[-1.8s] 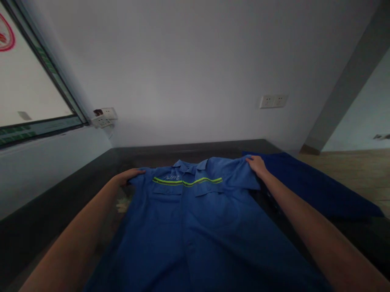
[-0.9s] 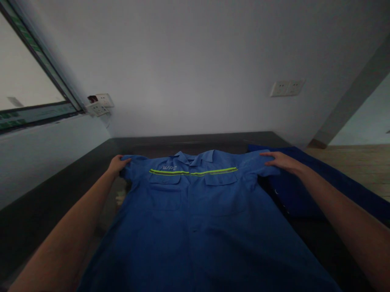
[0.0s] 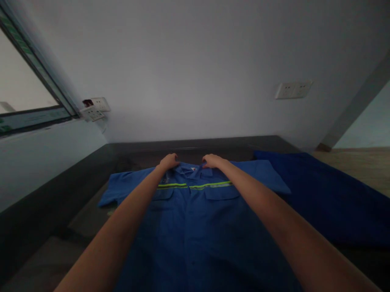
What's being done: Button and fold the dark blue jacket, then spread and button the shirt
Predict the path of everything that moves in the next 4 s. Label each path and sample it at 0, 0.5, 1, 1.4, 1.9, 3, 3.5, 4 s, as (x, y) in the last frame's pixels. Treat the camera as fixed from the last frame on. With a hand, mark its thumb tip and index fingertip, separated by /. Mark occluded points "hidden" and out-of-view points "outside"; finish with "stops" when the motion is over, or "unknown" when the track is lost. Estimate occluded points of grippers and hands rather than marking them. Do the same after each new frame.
blue work shirt with yellow stripe: (188, 221) (191, 220) (190, 220) (197, 218) (197, 220) (198, 226) (197, 224) (201, 217)
left hand: (179, 163)/(178, 159) (171, 151)/(170, 150) (179, 159)/(177, 153) (174, 154)/(175, 152) (179, 165)/(180, 159) (150, 185)/(148, 176) (155, 183)/(152, 175) (160, 177)/(156, 170)
right hand: (203, 167)/(202, 163) (220, 154)/(214, 153) (206, 159)/(209, 154) (213, 148)/(211, 144) (216, 154)/(211, 154) (242, 169)/(240, 166) (241, 160)/(243, 159) (243, 158)/(244, 156)

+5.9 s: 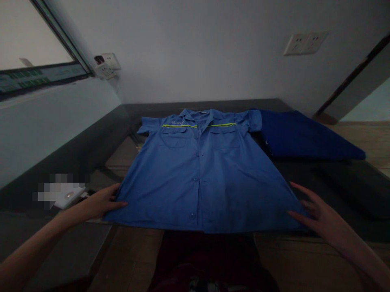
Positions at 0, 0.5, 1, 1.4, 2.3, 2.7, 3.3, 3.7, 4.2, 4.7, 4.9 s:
left hand: (126, 203)/(131, 191) (113, 235)/(130, 216) (132, 180)/(133, 181) (193, 133)/(195, 131) (200, 132)/(200, 132) stops
right hand: (288, 207)/(289, 184) (315, 245)/(313, 222) (312, 189)/(303, 189) (219, 133)/(211, 129) (207, 132)/(202, 130) (206, 132)/(203, 130) (206, 132)/(205, 127) (205, 132)/(202, 130) stops

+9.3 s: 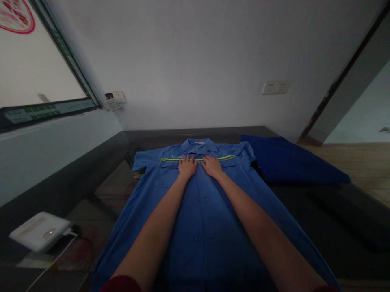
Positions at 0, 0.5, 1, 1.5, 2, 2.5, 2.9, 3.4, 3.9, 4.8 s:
left hand: (196, 162)/(194, 156) (194, 160)/(198, 158) (191, 173)/(194, 172) (197, 177)/(195, 176) (199, 174)/(197, 175) (199, 173)/(199, 173) stops
right hand: (202, 163)/(202, 157) (202, 166)/(200, 164) (202, 178)/(201, 175) (204, 178)/(204, 174) (205, 170)/(202, 167) (203, 172)/(200, 169) stops

